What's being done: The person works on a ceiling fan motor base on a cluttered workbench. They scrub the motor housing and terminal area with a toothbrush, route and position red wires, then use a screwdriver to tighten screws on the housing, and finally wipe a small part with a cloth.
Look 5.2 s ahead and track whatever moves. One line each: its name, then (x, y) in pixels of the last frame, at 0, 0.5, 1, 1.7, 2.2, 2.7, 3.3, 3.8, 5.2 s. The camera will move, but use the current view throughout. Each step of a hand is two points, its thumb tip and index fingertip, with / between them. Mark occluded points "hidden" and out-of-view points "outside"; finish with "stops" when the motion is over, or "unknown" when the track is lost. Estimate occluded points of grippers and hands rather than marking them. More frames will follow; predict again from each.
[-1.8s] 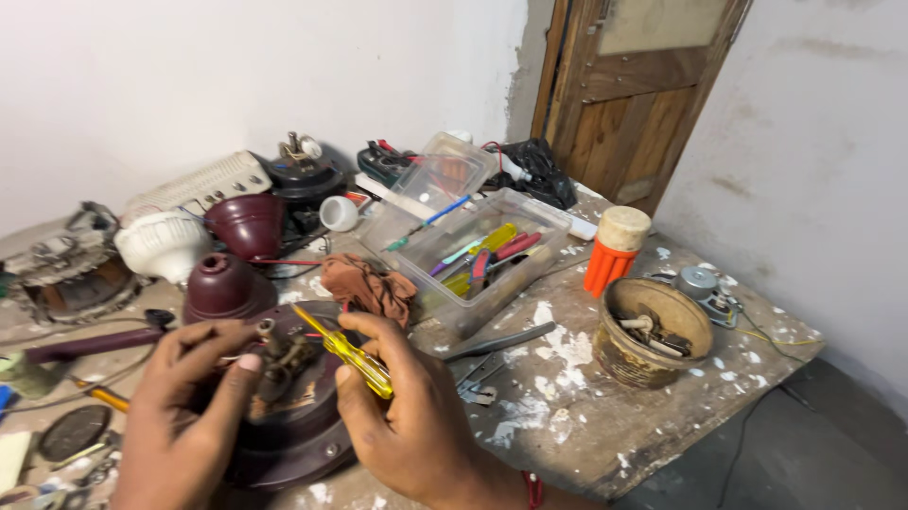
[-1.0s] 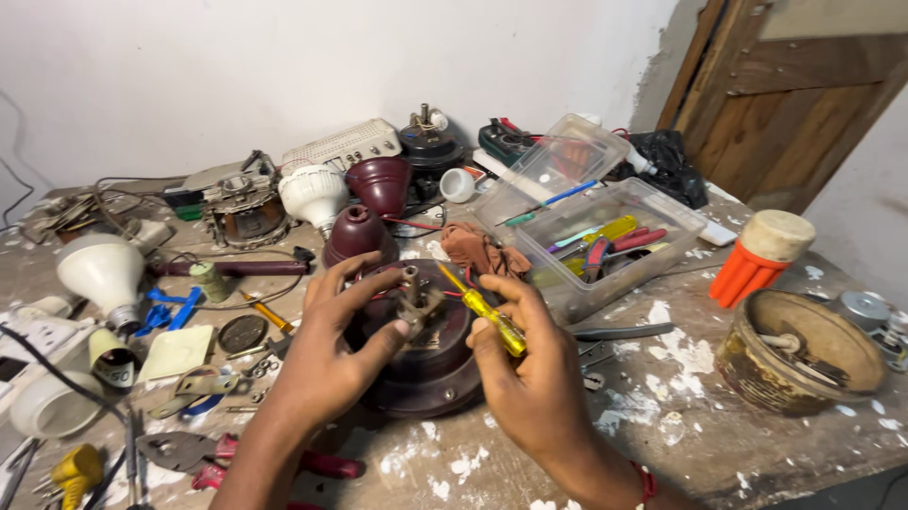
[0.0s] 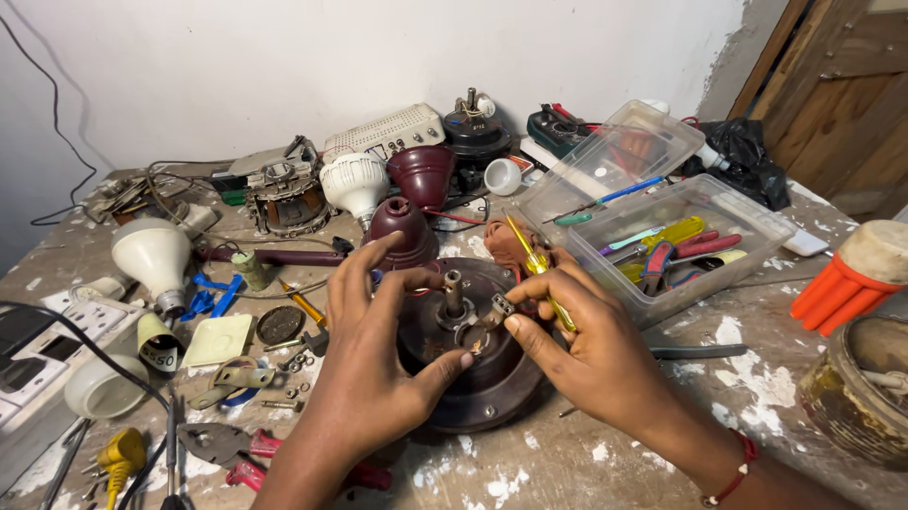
yellow tester screwdriver: (538, 266) (533, 274) (501, 272) (505, 238) (524, 227) (495, 231) (491, 165) (582, 230) (531, 319)
metal bracket with terminal block: (485, 323) (466, 331) (436, 326) (400, 287) (400, 286) (386, 280) (301, 246) (352, 267) (367, 297)
red and black wire: (454, 218) (454, 218) (454, 218) (454, 218) (487, 256) (465, 258) (443, 172) (485, 255) (431, 437)
left hand: (465, 364)/(433, 283) (438, 344)/(438, 322) (425, 354)/(415, 326) (376, 304)/(398, 316) (375, 302)/(384, 302) (356, 291)/(364, 295) (275, 268)/(305, 267) (335, 284)/(357, 282) (361, 322)/(353, 294)
right hand: (512, 326)/(515, 302) (492, 331)/(502, 306) (457, 324)/(474, 305) (447, 297)/(456, 249) (471, 272)/(486, 261) (464, 277)/(471, 262) (441, 185)/(457, 174) (512, 313)/(544, 299) (508, 369)/(507, 351)

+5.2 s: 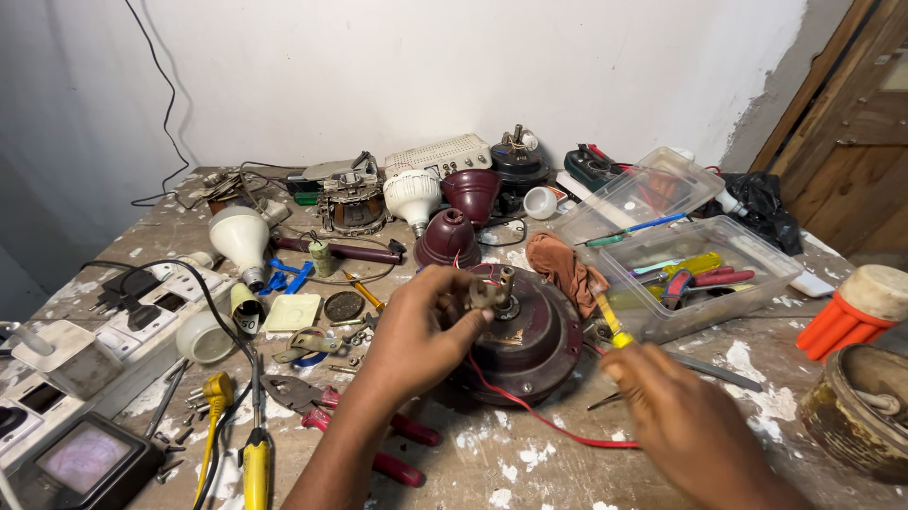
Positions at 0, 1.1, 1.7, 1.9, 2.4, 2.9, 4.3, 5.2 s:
yellow tester screwdriver: (619, 334) (618, 366) (618, 366) (618, 366) (618, 366) (618, 366) hidden hidden
metal bracket with terminal block: (490, 295) (483, 293) (476, 287) (473, 285) (474, 280) (474, 290) (488, 285) (501, 284)
red and black wire: (556, 429) (582, 421) stops
purple toothbrush: hidden hidden hidden hidden hidden hidden (543, 267) (576, 308)
left hand: (484, 318)/(473, 292) (478, 302)/(490, 261) (466, 285)/(473, 262) (465, 282)/(472, 261) (469, 283)/(474, 259) (457, 296)/(461, 271) (479, 296)/(475, 260) (499, 310)/(488, 265)
right hand: (616, 375)/(609, 359) (650, 258)/(641, 247) (637, 281)/(634, 274) (635, 278)/(635, 272) (650, 283)/(650, 270) (654, 287)/(648, 273) (564, 276)/(565, 253) (584, 318)/(585, 303)

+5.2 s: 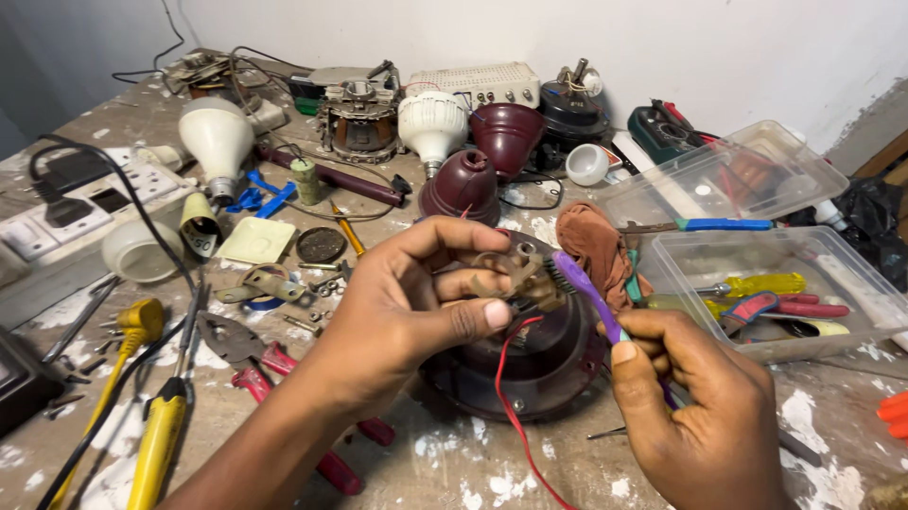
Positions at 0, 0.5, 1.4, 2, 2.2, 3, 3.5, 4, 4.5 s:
metal bracket with terminal block: (514, 276) (492, 260) (482, 245) (478, 268) (484, 274) (498, 268) (472, 262) (465, 253) (466, 254)
purple toothbrush: (610, 323) (577, 322) (606, 309) (556, 336) (559, 327) (571, 306) (533, 322) (530, 323) (525, 330)
left hand: (502, 315)/(502, 245) (495, 294)/(471, 240) (466, 267)/(451, 230) (477, 285)/(462, 252) (484, 294)/(468, 260) (488, 294)/(473, 258) (473, 277)/(457, 247) (455, 268)/(444, 242) (455, 278)/(438, 242)
right hand: (620, 345)/(626, 323) (584, 357)/(597, 322) (597, 336)/(614, 306) (557, 359)/(575, 325) (554, 356)/(570, 329) (565, 332)/(576, 308) (530, 353)/(544, 326) (530, 349)/(547, 319) (526, 355)/(540, 326)

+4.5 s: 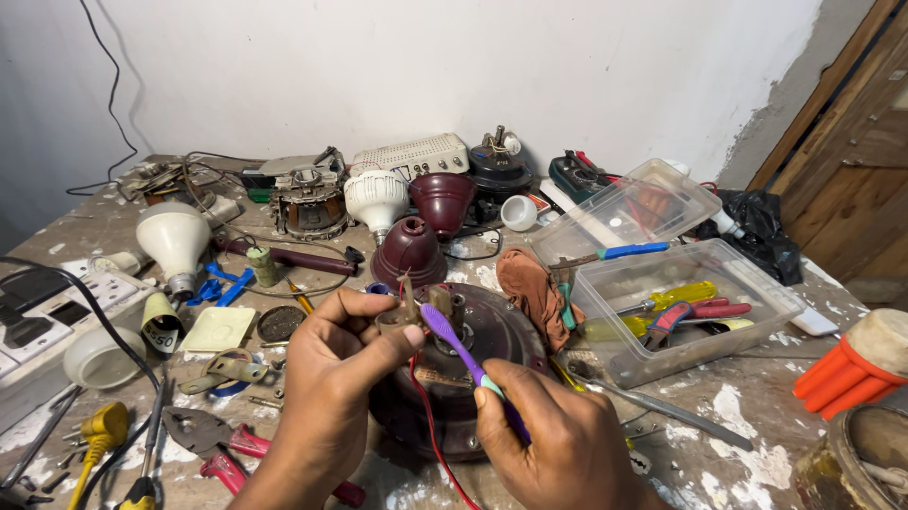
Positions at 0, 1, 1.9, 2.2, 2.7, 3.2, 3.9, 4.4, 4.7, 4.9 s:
metal bracket with terminal block: (416, 312) (426, 314) (505, 348) (480, 364) (463, 322) (449, 325) (460, 331) (446, 329) (429, 317) (437, 319)
purple toothbrush: (477, 371) (507, 350) (553, 366) (516, 378) (552, 368) (499, 366) (498, 368) (485, 379) (483, 380) (491, 380)
left hand: (409, 335)/(391, 305) (422, 338)/(405, 305) (471, 375)/(461, 330) (488, 403)/(479, 352) (462, 357)/(441, 321) (452, 350)/(433, 319) (467, 364)/(435, 329) (444, 363)/(418, 334) (428, 347)/(398, 321) (444, 357)/(410, 333)
right hand: (481, 393)/(489, 365) (510, 369)/(517, 344) (500, 398)/(534, 373) (494, 398)/(514, 367) (519, 391)/(514, 348) (503, 388)/(518, 386) (501, 393)/(517, 400) (493, 406)/(512, 417) stops

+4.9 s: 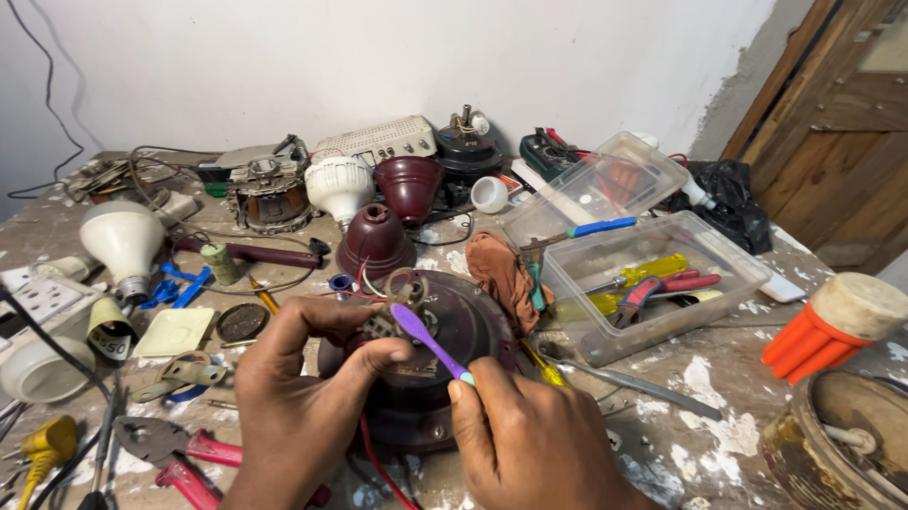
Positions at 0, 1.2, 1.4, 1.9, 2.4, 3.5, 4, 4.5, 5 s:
left hand: (402, 347)/(365, 323) (409, 345)/(384, 303) (404, 345)/(382, 304) (398, 341)/(376, 304) (384, 330)/(357, 298) (396, 349)/(372, 318) (387, 346)/(362, 313) (383, 345)/(357, 311) (402, 352)/(376, 323)
right hand: (457, 389)/(482, 402) (466, 378)/(481, 383) (464, 376)/(474, 374) (460, 386)/(463, 374) (463, 387)/(463, 375) (462, 386)/(475, 391) (448, 396)/(453, 368) (451, 387)/(456, 355) (465, 378)/(438, 395)

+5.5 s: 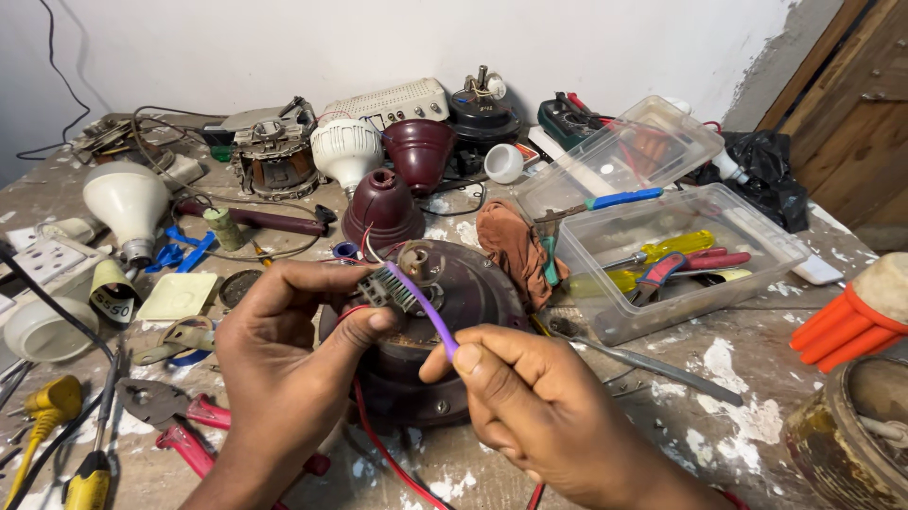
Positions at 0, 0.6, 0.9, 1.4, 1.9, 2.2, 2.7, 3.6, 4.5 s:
purple toothbrush: (450, 343) (448, 342) (453, 334) (448, 326) (462, 317) (449, 335) (472, 301) (450, 336) (452, 327)
right hand: (467, 362)/(435, 379) (464, 352)/(440, 381) (461, 348)/(448, 354) (450, 350)/(462, 327) (466, 339)/(481, 318) (453, 357)/(452, 342) (476, 323)/(490, 299) (463, 354)/(439, 369) (449, 349)/(465, 324)

